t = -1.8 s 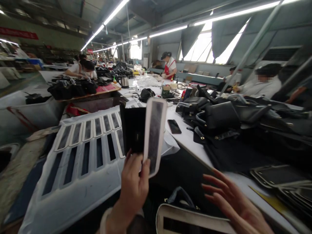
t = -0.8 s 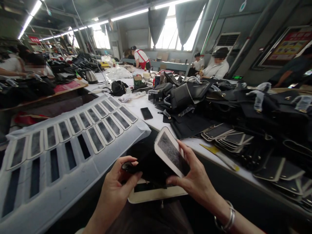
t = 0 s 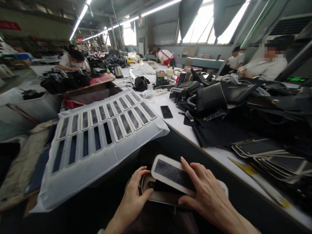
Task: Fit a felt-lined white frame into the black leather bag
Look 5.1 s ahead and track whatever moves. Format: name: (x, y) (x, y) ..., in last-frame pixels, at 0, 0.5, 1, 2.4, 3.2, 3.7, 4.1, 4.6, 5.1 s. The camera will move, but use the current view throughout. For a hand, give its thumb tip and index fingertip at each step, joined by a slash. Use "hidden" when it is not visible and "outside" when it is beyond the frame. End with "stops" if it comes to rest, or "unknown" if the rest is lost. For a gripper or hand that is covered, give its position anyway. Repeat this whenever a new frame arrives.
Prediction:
felt-lined white frame: (176, 175) (174, 179) (171, 190) (177, 187) (178, 188) (179, 189) (180, 191) stops
black leather bag: (168, 197) (168, 200) (176, 207) (186, 196) (189, 201) (188, 206) (183, 207) (181, 208) (181, 209)
left hand: (149, 190)/(151, 174) (150, 187)/(153, 178) (143, 173)/(149, 172) (143, 173)/(151, 174) (143, 172)/(151, 173) (144, 171)/(150, 173) (142, 177)/(147, 175) stops
right hand: (184, 193)/(182, 159) (181, 189)/(176, 163) (175, 212)/(166, 176) (162, 190)/(151, 181) (156, 185)/(153, 182) (149, 191)/(148, 184) (147, 191)/(147, 184) stops

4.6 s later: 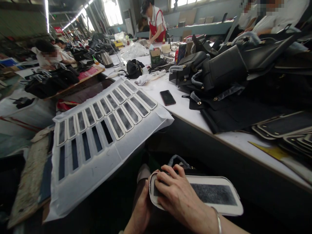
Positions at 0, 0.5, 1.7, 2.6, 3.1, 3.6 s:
felt-lined white frame: (196, 193) (197, 193) (200, 194) (186, 191) (196, 184) (199, 184)
black leather bag: (194, 190) (194, 189) (197, 182) (183, 179) (190, 175) (194, 177)
left hand: (148, 179)/(157, 173) (149, 179)/(157, 172) (153, 180)/(157, 172) (158, 178)/(158, 165) (217, 209)/(235, 206) (225, 202)/(233, 202)
right hand: (156, 196)/(154, 188) (157, 197)/(153, 187) (158, 195)/(154, 180) (239, 168)/(231, 164) (219, 179)/(207, 184) (222, 178)/(207, 179)

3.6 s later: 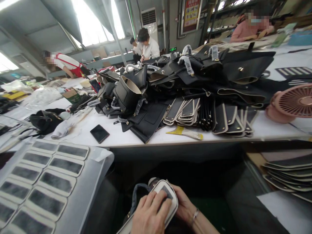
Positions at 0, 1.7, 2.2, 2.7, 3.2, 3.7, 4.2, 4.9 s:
felt-lined white frame: (149, 209) (146, 215) (139, 224) (136, 226) (145, 227) (147, 224) (147, 228) (149, 224)
black leather bag: (142, 207) (140, 211) (134, 220) (131, 221) (141, 225) (144, 224) (144, 228) (147, 226)
left hand: (166, 210)/(171, 201) (161, 202)/(170, 194) (167, 213)/(173, 199) (160, 207)/(169, 202) (158, 187)/(164, 186) stops

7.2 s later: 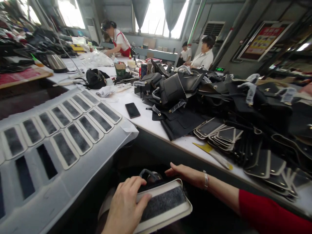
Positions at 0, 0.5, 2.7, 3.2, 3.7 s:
felt-lined white frame: (154, 206) (156, 203) (167, 198) (159, 200) (152, 203)
black leather bag: (151, 192) (153, 192) (156, 198) (153, 197) (149, 195)
left hand: (145, 192)/(146, 188) (147, 192)/(151, 188) (166, 190)/(172, 181) unknown
right hand: (170, 164)/(164, 176) (142, 180)/(150, 184) (144, 188)/(146, 189) unknown

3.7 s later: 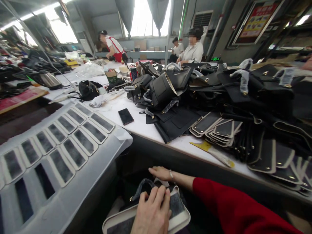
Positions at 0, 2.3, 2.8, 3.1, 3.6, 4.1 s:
felt-lined white frame: (146, 216) outside (140, 228) (139, 230) outside (144, 227)
black leather bag: (144, 208) outside (137, 227) (137, 228) (133, 229) (138, 211)
right hand: (147, 173)/(150, 175) (111, 219)/(110, 219) (102, 223)/(102, 228) (102, 230)/(101, 226) (115, 223)/(117, 215) (152, 203)/(148, 197)

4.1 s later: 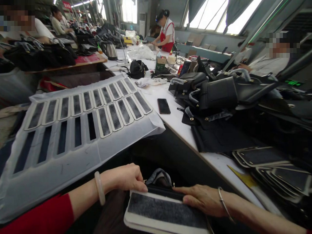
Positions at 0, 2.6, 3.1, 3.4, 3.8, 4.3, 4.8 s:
felt-lined white frame: (167, 212) (178, 207) (178, 207) (175, 207) (170, 209) (166, 208) (164, 206)
black leather bag: (163, 195) (176, 204) (176, 203) (174, 203) (172, 211) (166, 207) (163, 204)
left hand: (144, 189)/(139, 196) (193, 222)/(189, 228) (193, 222)/(188, 228) (193, 219)/(189, 226) (195, 222)/(193, 229) (185, 222)/(187, 229) (169, 219)/(167, 224)

